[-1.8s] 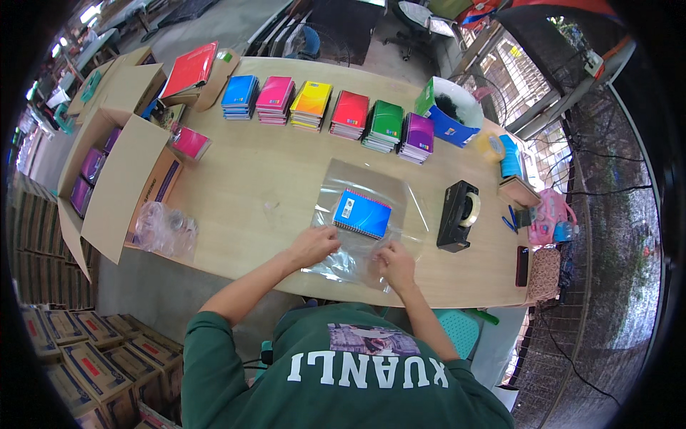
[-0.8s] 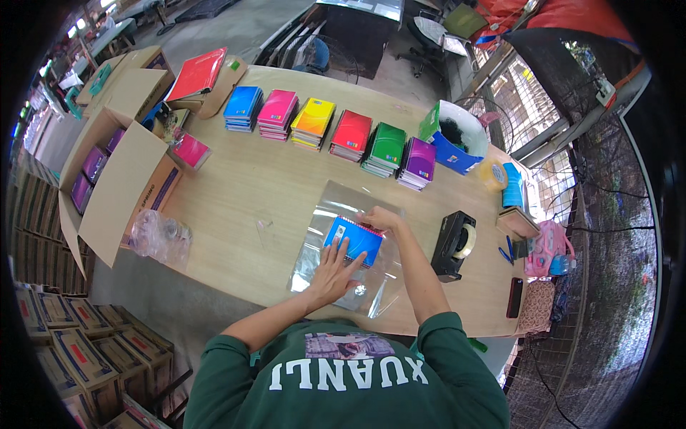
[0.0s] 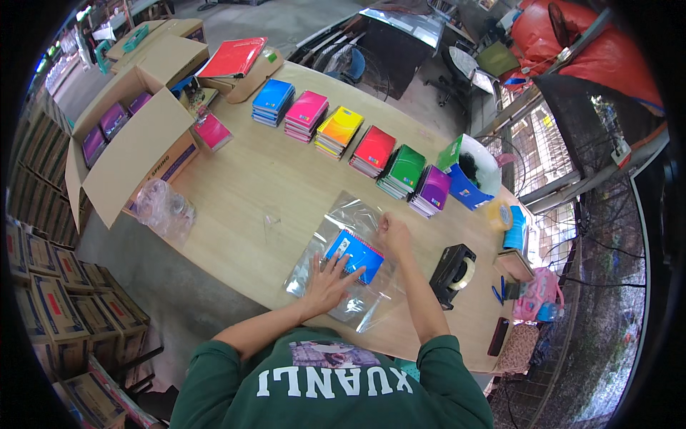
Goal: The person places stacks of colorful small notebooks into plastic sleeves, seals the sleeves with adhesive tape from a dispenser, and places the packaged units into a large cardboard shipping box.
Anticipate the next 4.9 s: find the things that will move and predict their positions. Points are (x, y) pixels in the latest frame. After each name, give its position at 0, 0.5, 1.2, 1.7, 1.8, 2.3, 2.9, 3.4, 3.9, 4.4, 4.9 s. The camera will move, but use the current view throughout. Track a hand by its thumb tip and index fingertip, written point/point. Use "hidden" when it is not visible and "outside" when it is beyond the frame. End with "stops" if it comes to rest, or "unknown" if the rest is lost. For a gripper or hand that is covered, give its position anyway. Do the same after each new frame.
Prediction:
left hand: (347, 296)/(363, 270) (349, 285)/(364, 265) (357, 272)/(356, 250) (337, 263)/(351, 248) (335, 264)/(347, 249) (334, 264)/(346, 247) (334, 263)/(346, 248) (353, 273)/(335, 236) (327, 276)/(336, 257) (314, 265)/(361, 270) (351, 288)/(368, 264)
right hand: (377, 231)/(382, 228) (366, 246)/(363, 242) (354, 256)/(355, 252) (363, 281)/(371, 267) (393, 290)/(402, 282) (440, 308)/(436, 310) (371, 273)/(402, 253) (352, 268)/(380, 239) (378, 284)/(376, 264) (367, 262)/(366, 255) (354, 257)/(382, 215)

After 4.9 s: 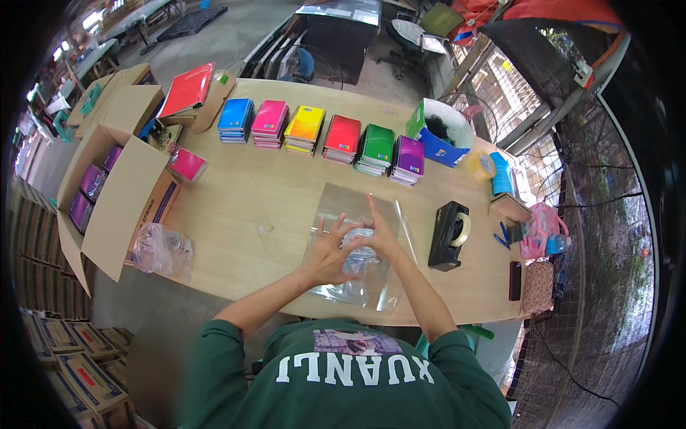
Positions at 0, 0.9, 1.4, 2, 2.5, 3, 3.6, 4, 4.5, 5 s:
stack of small spiral notebooks: (359, 241) (353, 245) (356, 239) (363, 240) (361, 241) (356, 240) (362, 247) (375, 245) (355, 252) (362, 250)
clear plastic wrapping sheet: (359, 241) (353, 245) (356, 239) (363, 240) (361, 241) (356, 240) (362, 247) (375, 245) (355, 252) (362, 250)
left hand: (358, 271)/(366, 244) (361, 256)/(354, 241) (356, 260)/(355, 248) (360, 247)/(356, 227) (359, 248)/(359, 241) (352, 248)/(352, 243) (358, 253)/(357, 236) (365, 258)/(367, 212) (341, 267)/(349, 230) (360, 278)/(341, 228)
right hand: (353, 242)/(368, 196) (354, 239)/(368, 195) (352, 239)/(365, 197) (364, 225)/(368, 205) (366, 255)/(365, 250) (452, 258)/(451, 262) (367, 256)/(401, 246) (358, 273)/(351, 264) (379, 269)/(388, 235) (355, 270)/(372, 235)

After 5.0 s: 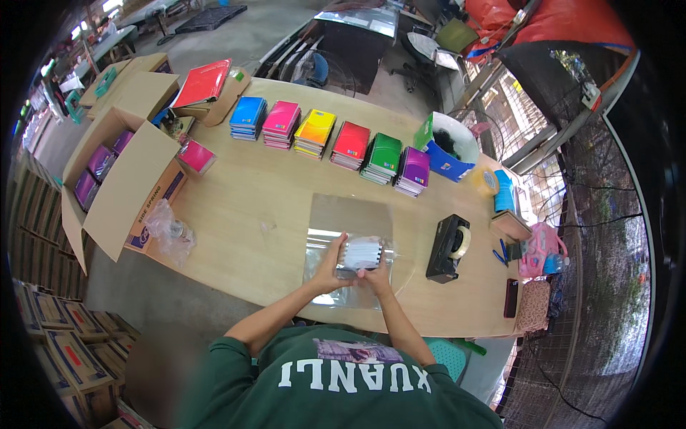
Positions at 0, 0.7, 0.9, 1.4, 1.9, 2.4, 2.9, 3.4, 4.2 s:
left hand: (357, 281)/(342, 232) (343, 275)/(356, 258) (335, 279)/(359, 262) (339, 282)/(363, 267) (357, 266)/(352, 257) (358, 259)/(357, 241) (356, 256)/(357, 252) (359, 260)/(359, 257) (359, 266)/(353, 243)
right hand: (353, 274)/(372, 240) (395, 240)/(399, 231) (388, 260)/(383, 254) (356, 258)/(351, 233) (358, 247)/(366, 218) (364, 256)/(364, 251) (453, 262)/(454, 263) (417, 282)/(412, 283) (365, 272)/(366, 291)

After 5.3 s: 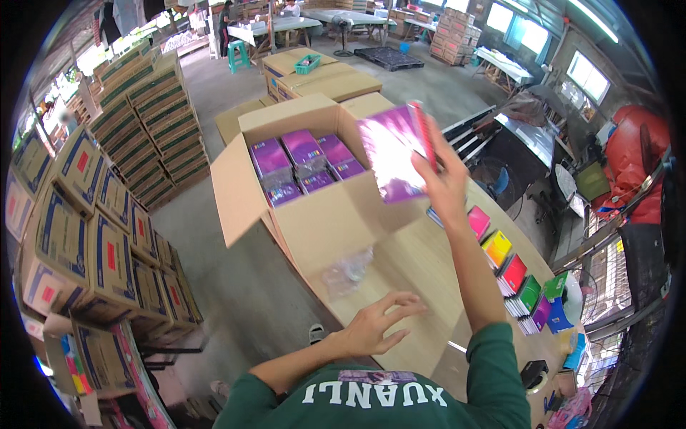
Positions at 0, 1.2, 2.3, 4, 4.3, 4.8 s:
stack of small spiral notebooks: (398, 152) (267, 164) stops
clear plastic wrapping sheet: (398, 152) (267, 164) stops
stack of small spiral notebooks: hidden hidden (445, 200) (436, 258) (440, 259) (461, 281)
left hand: (405, 332)/(422, 310) (404, 335)/(427, 319) (438, 189)/(432, 186) (435, 254)/(436, 252) (438, 246)/(445, 247) (462, 278)/(461, 274)
right hand: (412, 160)/(428, 124) (415, 227)/(414, 205) (450, 201)/(463, 198) (479, 227)/(487, 231) (466, 247)/(468, 249) (502, 287)/(508, 274)

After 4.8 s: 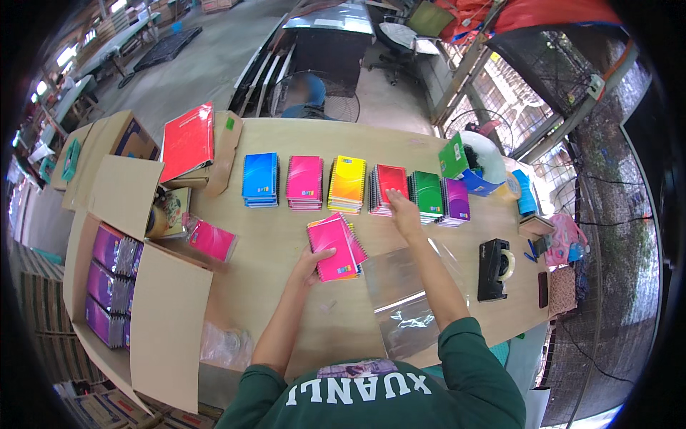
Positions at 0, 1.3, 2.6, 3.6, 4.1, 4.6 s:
stack of small spiral notebooks: (336, 248) (372, 259) (380, 301) (429, 286) (422, 282) (431, 287)
left hand: (333, 248)/(332, 237) (371, 245)/(366, 240) (380, 304)/(385, 289) (437, 320)/(417, 270) (432, 300)/(410, 269) (435, 303)/(417, 275)
right hand: (391, 206)/(388, 189) (434, 192)/(446, 182) (409, 330)/(424, 307) (425, 308)/(440, 269) (426, 305)/(434, 262) (429, 295)/(441, 267)

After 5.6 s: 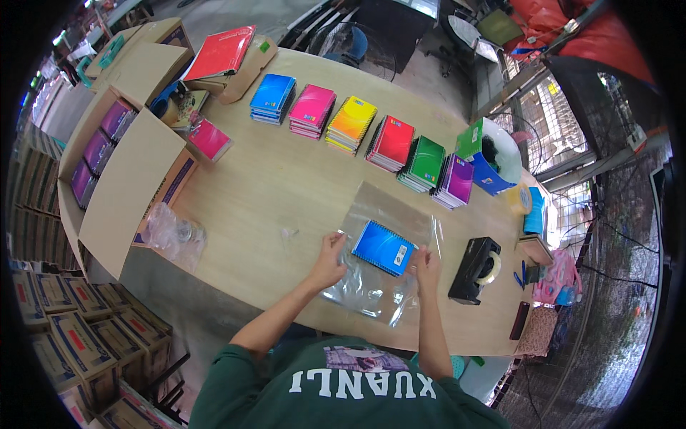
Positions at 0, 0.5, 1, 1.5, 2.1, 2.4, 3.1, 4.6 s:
clear plastic wrapping sheet: (383, 257) (386, 259) (387, 263) (385, 266) (382, 280) (394, 274) (382, 262) (380, 263)
left hand: (343, 264)/(347, 236) (347, 270)/(356, 245) (342, 279)/(350, 266) (350, 277)/(354, 268) (353, 276)/(355, 273) (380, 293)/(396, 279) (377, 294)/(393, 268) (380, 281)/(395, 258)
right hand: (419, 247)/(416, 251) (407, 254)/(399, 264) (410, 271)/(418, 266) (365, 299)/(371, 291) (396, 296)/(398, 291) (421, 259)/(424, 255) (384, 223)/(392, 236) (404, 217)/(402, 211)

